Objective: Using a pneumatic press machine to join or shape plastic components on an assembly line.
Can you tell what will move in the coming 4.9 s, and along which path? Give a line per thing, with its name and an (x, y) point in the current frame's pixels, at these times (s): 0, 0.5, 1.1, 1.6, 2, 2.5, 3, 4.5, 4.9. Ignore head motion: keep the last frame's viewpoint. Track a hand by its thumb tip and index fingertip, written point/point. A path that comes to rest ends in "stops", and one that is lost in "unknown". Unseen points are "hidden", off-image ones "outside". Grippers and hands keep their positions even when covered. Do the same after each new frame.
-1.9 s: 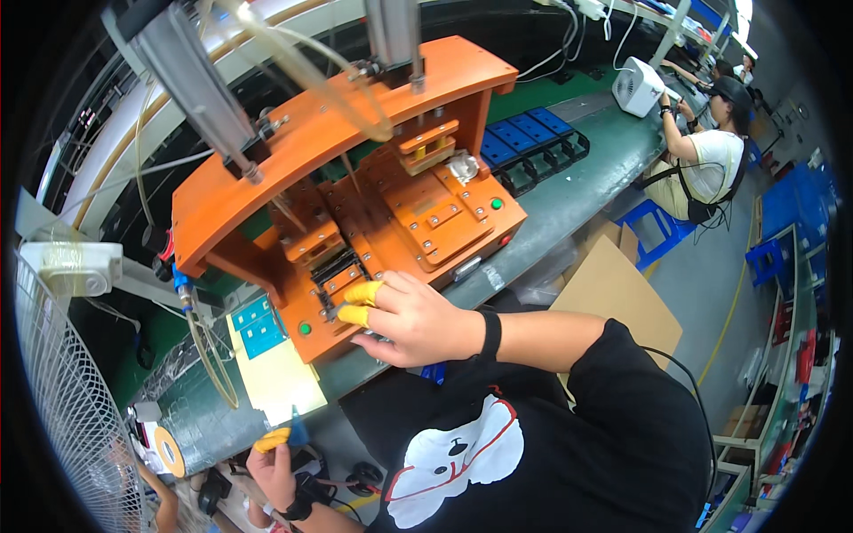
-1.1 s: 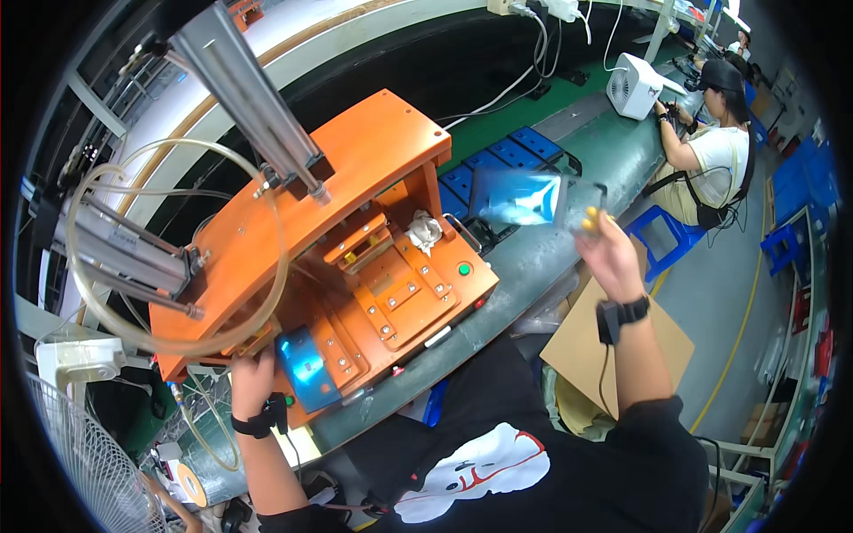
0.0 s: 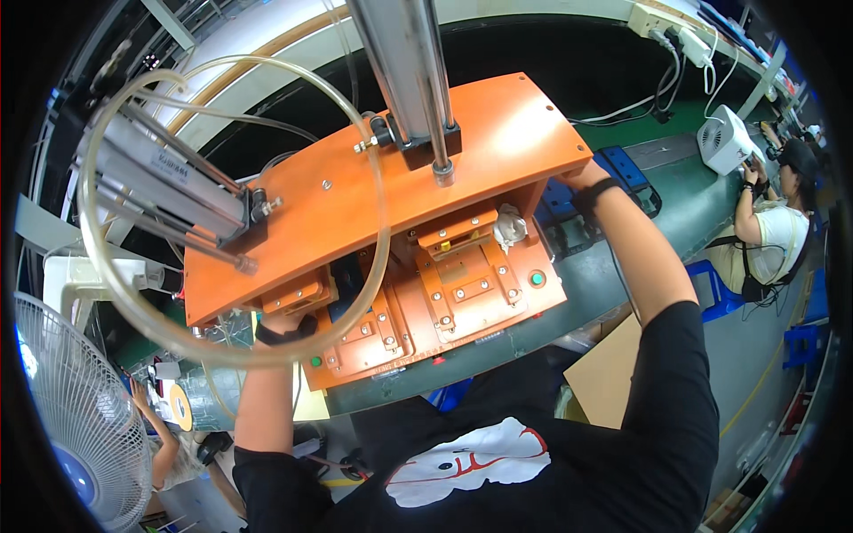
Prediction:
black plastic housing with handle: hidden (651, 308) (351, 325) (342, 311) (357, 324) (357, 324) (357, 324) (344, 318) (471, 378)
blue adhesive panel: (277, 335) (277, 335) (277, 335) (277, 335) (267, 352) (301, 401) (322, 431) hidden (337, 374)
yellow backing sheet: (291, 385) (291, 385) (291, 385) (275, 382) (259, 388) (309, 438) (322, 454) hidden hidden
left hand: (310, 273)/(306, 255) (330, 268)/(327, 249) (338, 410)/(317, 390) (317, 404)/(310, 391) (282, 409)/(277, 404) (358, 455)/(349, 448) (355, 440)/(345, 434) (370, 428)/(366, 416) (309, 312)/(307, 292)
right hand: (532, 160)/(525, 144) (688, 309)/(671, 301) (385, 362)/(378, 356) (368, 363)/(347, 314) (334, 427)/(306, 396) (331, 413)/(334, 406) (363, 448)/(373, 441) (368, 360)/(358, 341) (549, 383)/(539, 363)

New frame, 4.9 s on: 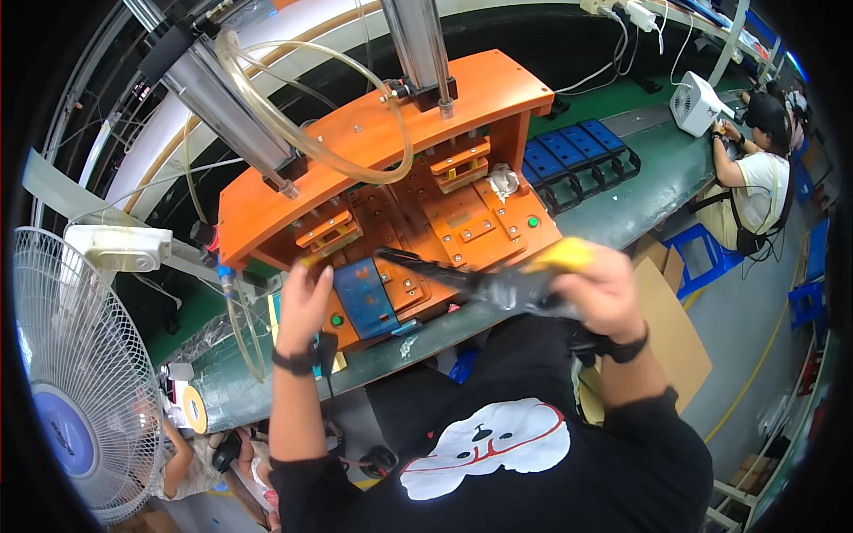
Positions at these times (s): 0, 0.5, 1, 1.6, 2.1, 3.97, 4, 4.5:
black plastic housing with handle: (486, 284) (628, 174) (609, 158) (610, 145) stops
blue adhesive panel: (364, 298) (369, 242) (389, 226) stops
left hand: (330, 272)/(326, 256) (321, 241)/(325, 229) (312, 263)/(306, 250) (325, 333)/(306, 308) (337, 327)/(316, 300) (340, 303)/(317, 282) (340, 302)/(317, 281) (316, 321)/(293, 307)
right hand: (556, 285)/(544, 270) (664, 220)/(655, 211) (597, 109)/(590, 112) (448, 151)/(436, 138) (478, 136)/(475, 135) (663, 184)/(663, 180) (662, 185)/(661, 180) (661, 157)/(664, 151)

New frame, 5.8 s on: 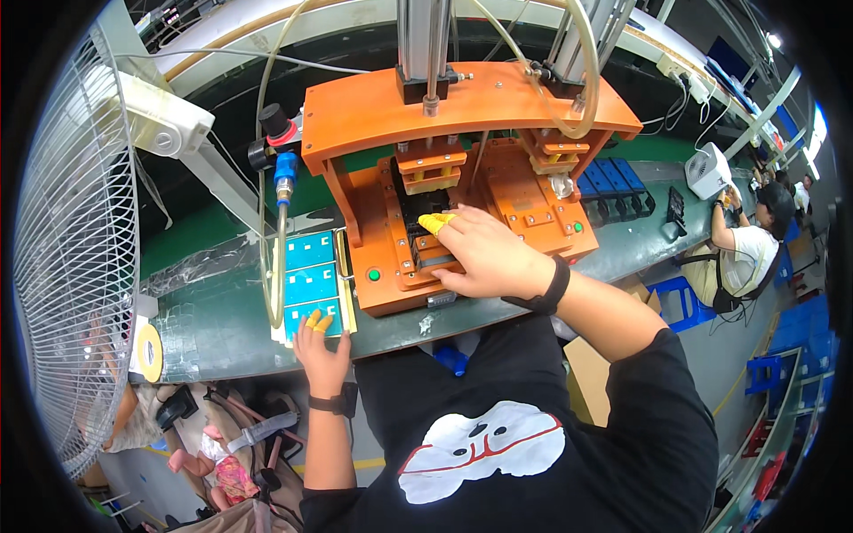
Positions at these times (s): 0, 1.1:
blue adhesive panel: (312, 318) (265, 304)
left hand: (344, 335)/(329, 321) (237, 293)/(240, 297)
right hand: (444, 269)/(436, 229) (349, 359)/(339, 323)

